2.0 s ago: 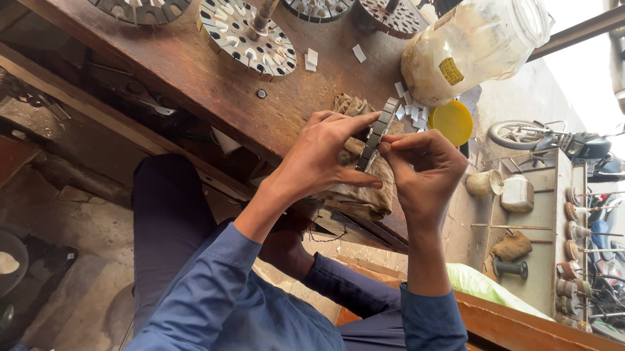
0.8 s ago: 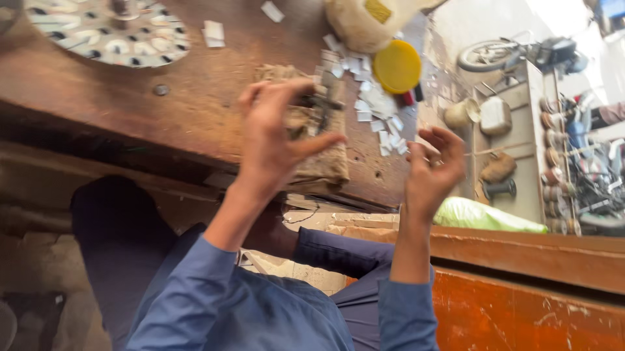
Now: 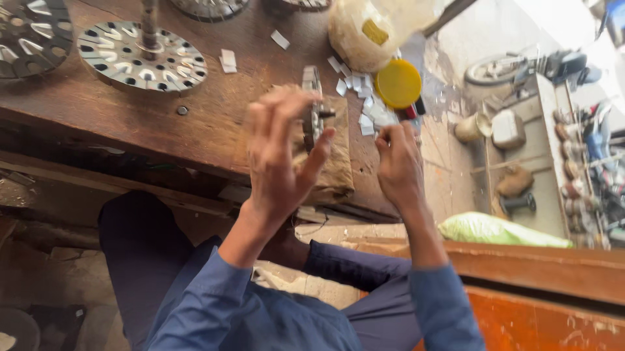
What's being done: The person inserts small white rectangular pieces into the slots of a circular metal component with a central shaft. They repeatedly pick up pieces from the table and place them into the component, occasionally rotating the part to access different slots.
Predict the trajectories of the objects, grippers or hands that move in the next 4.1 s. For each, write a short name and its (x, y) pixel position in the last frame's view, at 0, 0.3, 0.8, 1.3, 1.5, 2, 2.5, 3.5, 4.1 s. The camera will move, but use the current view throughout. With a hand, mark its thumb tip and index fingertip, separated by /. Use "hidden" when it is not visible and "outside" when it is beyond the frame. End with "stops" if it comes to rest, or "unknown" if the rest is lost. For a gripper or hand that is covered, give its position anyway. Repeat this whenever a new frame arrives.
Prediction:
slotted metal stator disc with shaft: (312, 109) (312, 109) (312, 109) (312, 109) (312, 109) (312, 109) (303, 98) (300, 110) (298, 115)
small white rectangular insulation piece: hidden (353, 145) (353, 149) (364, 167) (382, 164) (384, 169) (341, 163) (297, 113) hidden
left hand: (333, 127)/(314, 95) (351, 150)/(355, 128) (343, 154)/(350, 143) (355, 170)/(358, 164) (374, 189)/(378, 166) (345, 155)/(301, 82) (323, 144)/(297, 86) (311, 157)/(293, 57) (315, 158)/(295, 58)
right hand: (379, 139)/(382, 139) (369, 145)/(363, 145) (360, 164)/(354, 158) (370, 176)/(374, 170) (384, 171)/(392, 164) (387, 180)/(396, 175) (351, 175)/(350, 169) (300, 119)/(300, 108) (303, 122)/(301, 109)

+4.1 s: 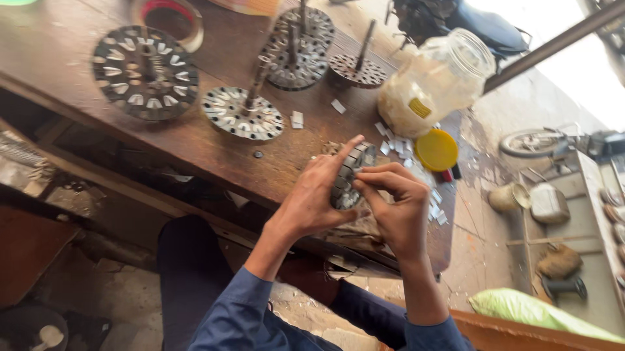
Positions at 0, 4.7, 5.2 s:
right hand: (355, 182)/(356, 171) outside outside

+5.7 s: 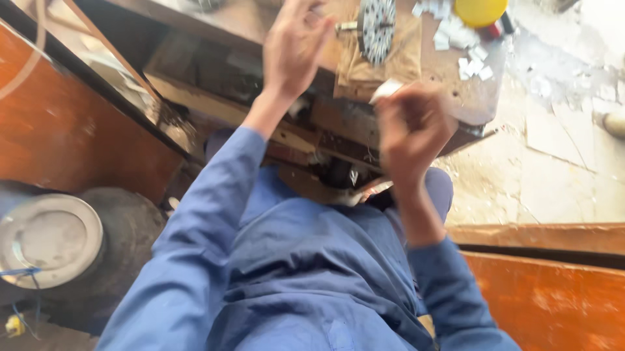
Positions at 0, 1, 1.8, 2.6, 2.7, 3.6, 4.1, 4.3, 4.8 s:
slotted metal stator disc with shaft: (376, 26) (386, 44) (356, 42) (365, 45) (364, 46) (347, 48) stops
small white rectangular insulation piece: (387, 90) (405, 58) (404, 61) (372, 52) (372, 52) hidden hidden hidden (368, 57)
left hand: (322, 20)/(315, 4) (388, 94)/(373, 4) (394, 96)/outside (398, 105)/(378, 4) (399, 105)/(378, 4) (391, 99)/outside (388, 99)/outside stops
right hand: (386, 95)/(395, 98) (404, 69)/(411, 58) (403, 69)/(407, 59) (372, 63)/(374, 56) (372, 60)/(372, 54) (375, 65)/(369, 65) (384, 71)/(379, 67) (379, 68)/(372, 66) (371, 63)/(367, 47)

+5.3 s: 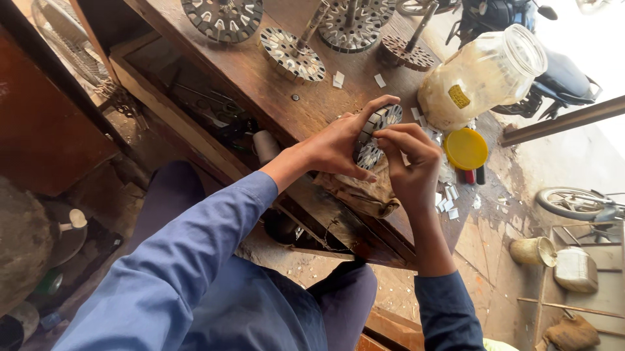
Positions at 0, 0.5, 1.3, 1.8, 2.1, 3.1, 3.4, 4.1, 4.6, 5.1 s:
right hand: (380, 141)/(377, 132) (380, 133)/(379, 129) (387, 132)/(398, 123) (445, 162)/(454, 135) (462, 239)/(477, 190) (420, 160)/(451, 142) (428, 139)/(411, 113) (415, 142)/(406, 119) (409, 147)/(381, 136) (431, 155)/(396, 131)

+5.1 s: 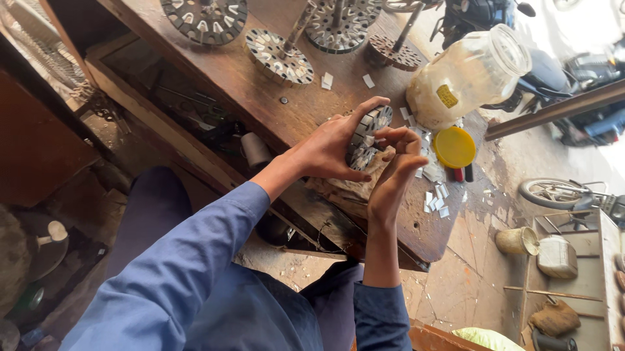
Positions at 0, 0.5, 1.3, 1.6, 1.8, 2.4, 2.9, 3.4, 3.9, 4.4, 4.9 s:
slotted metal stator disc with shaft: (368, 137) (368, 139) (366, 138) (365, 142) (361, 140) (356, 144) (358, 128) (362, 127) (376, 131) (384, 130) (391, 131)
left hand: (366, 177)/(386, 92) (367, 175)/(385, 94) (364, 177)/(384, 95) (362, 177)/(383, 97) (361, 172)/(379, 94) (348, 155)/(373, 92) (365, 164)/(357, 102) (373, 167)/(359, 109) (373, 154)/(368, 120) (368, 146)/(369, 117) (368, 156)/(367, 110)
right hand: (426, 160)/(389, 134) (391, 161)/(388, 130) (370, 146)/(375, 134) (365, 146)/(368, 137) (358, 154)/(375, 136) (324, 167)/(362, 142) (337, 159)/(359, 120) (396, 243)/(421, 193) (439, 267)/(453, 214) (418, 174)/(414, 162) (414, 178)/(417, 173)

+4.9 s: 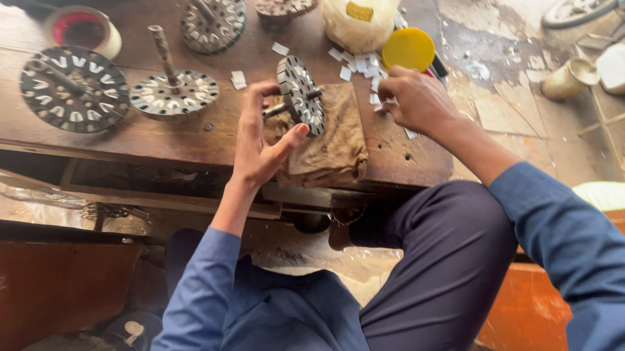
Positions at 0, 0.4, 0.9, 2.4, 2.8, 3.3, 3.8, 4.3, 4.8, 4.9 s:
slotted metal stator disc with shaft: (301, 97) (308, 89) (308, 89) (308, 89) (308, 89) (308, 89) (308, 89) (303, 79) (298, 94) (298, 99)
small white rectangular insulation piece: (379, 108) (381, 115) (382, 118) (355, 88) (338, 116) (318, 115) (354, 78) (350, 74) (306, 96) (303, 96)
left hand: (305, 131)/(278, 88) (309, 169)/(224, 90) (305, 181)/(229, 103) (287, 176)/(244, 65) (303, 123)/(311, 111) (312, 124)/(316, 106) (296, 114)/(267, 51) (297, 110)/(291, 71) (309, 141)/(291, 85) (310, 144)/(293, 88)
right hand: (383, 109)/(383, 102) (385, 113)/(386, 108) (386, 116)/(391, 108) (361, 87)/(367, 93) (358, 112)/(352, 111) (345, 135)/(334, 130) (358, 83)/(361, 87) (350, 80)/(354, 74) (312, 99)/(312, 98) (308, 98)/(307, 94)

